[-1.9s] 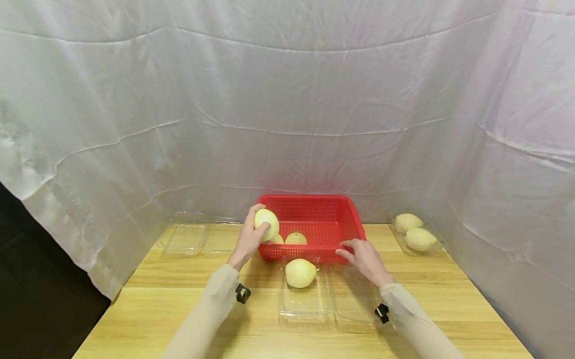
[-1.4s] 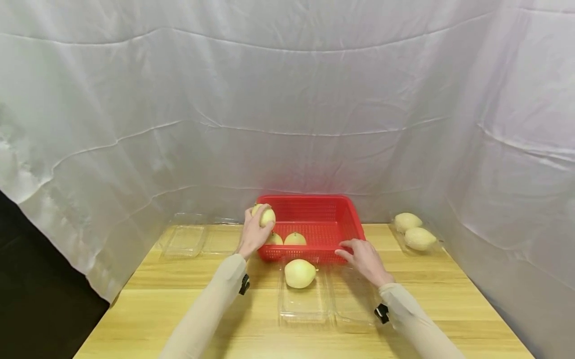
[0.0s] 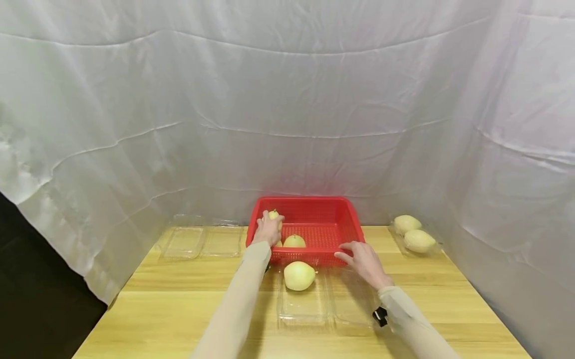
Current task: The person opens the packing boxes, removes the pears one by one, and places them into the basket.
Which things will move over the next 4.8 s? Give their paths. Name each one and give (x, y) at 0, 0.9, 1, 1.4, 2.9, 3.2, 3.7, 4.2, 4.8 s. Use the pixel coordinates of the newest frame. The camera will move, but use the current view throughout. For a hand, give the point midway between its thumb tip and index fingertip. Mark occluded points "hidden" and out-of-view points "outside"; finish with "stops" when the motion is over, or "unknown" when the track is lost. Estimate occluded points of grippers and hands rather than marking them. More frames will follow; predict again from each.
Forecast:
left hand: (284, 224) (284, 228) (283, 228) (284, 229) (255, 239) stops
right hand: (339, 251) (339, 250) (339, 250) (339, 250) (334, 252) (322, 265) (300, 273) (294, 278) (294, 279)

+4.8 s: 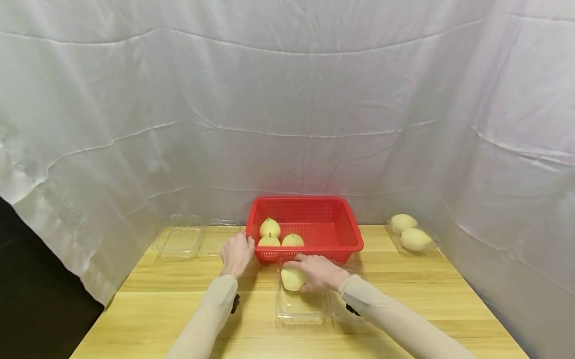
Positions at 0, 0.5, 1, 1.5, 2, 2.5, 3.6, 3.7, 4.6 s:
yellow pear: (296, 276) (298, 275) (303, 271) (308, 262) (313, 240) (312, 238) (318, 237) (319, 236) (317, 242)
right hand: (292, 278) (296, 278) (301, 274) (308, 261) (310, 239) (310, 236) (315, 233) (315, 233) (311, 239)

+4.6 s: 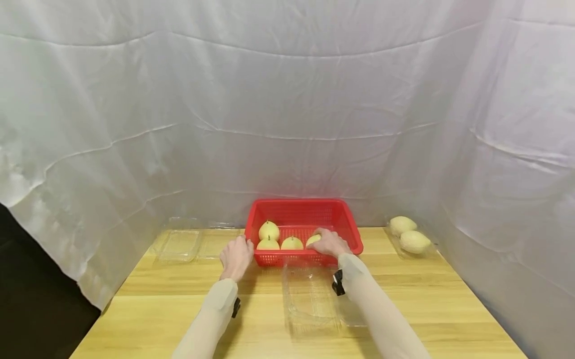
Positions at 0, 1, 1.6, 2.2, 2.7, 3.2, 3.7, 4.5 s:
left hand: (250, 244) (250, 243) (250, 244) (250, 244) (251, 243) (257, 246) (265, 251) (292, 287)
right hand: (311, 241) (309, 241) (316, 239) (332, 247) (340, 252) (341, 254) (340, 254) (345, 255)

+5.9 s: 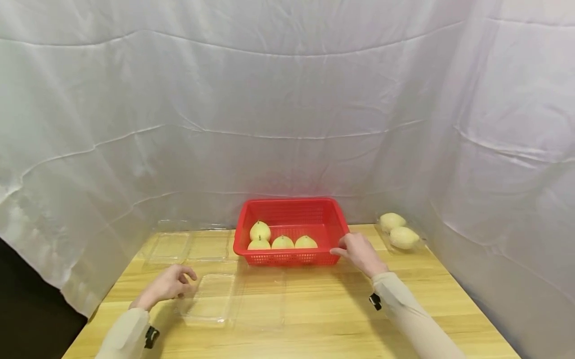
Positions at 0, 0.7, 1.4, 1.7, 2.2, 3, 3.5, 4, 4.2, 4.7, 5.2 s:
open clear plastic clamshell box: (235, 298) (187, 293) (178, 290) stops
left hand: (198, 286) (144, 278) (143, 266) (159, 265) (208, 260) (243, 249) (242, 241) (244, 245) stops
right hand: (335, 255) (335, 253) (335, 253) (335, 254) (335, 253) (337, 250) (339, 246) (350, 237) (357, 235) (383, 231) (394, 236)

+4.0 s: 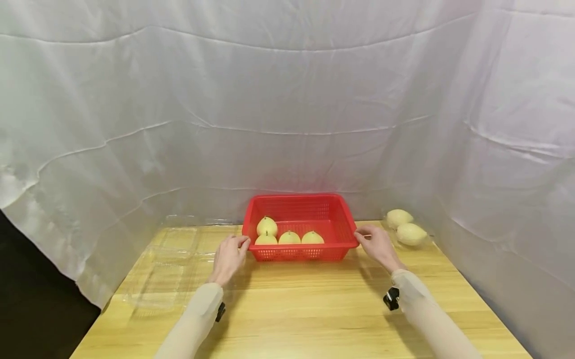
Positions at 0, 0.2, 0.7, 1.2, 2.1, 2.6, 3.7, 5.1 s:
clear plastic box with two pears: (405, 228) (405, 228) (405, 228) (406, 230) (404, 237) (399, 243) (391, 257) (375, 281)
right hand: (357, 233) (364, 232) (390, 228) (401, 232) (396, 239) (397, 236) (388, 242) (369, 263)

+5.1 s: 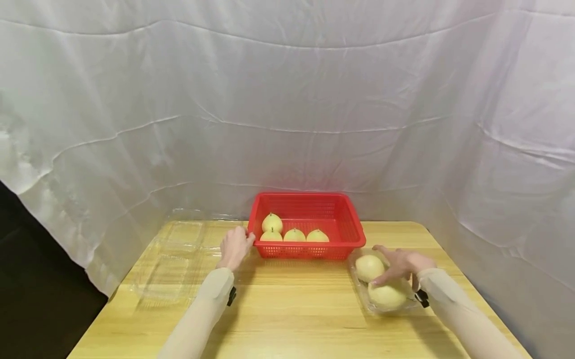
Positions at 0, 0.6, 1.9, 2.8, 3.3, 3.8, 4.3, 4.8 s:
clear plastic box with two pears: (380, 283) (349, 285) (306, 284) stops
left hand: (251, 239) (251, 239) (251, 239) (253, 237) (253, 235) (263, 246) (277, 287) (282, 304)
right hand: (374, 265) (350, 268) (314, 271) (293, 282) (287, 289) (285, 291) stops

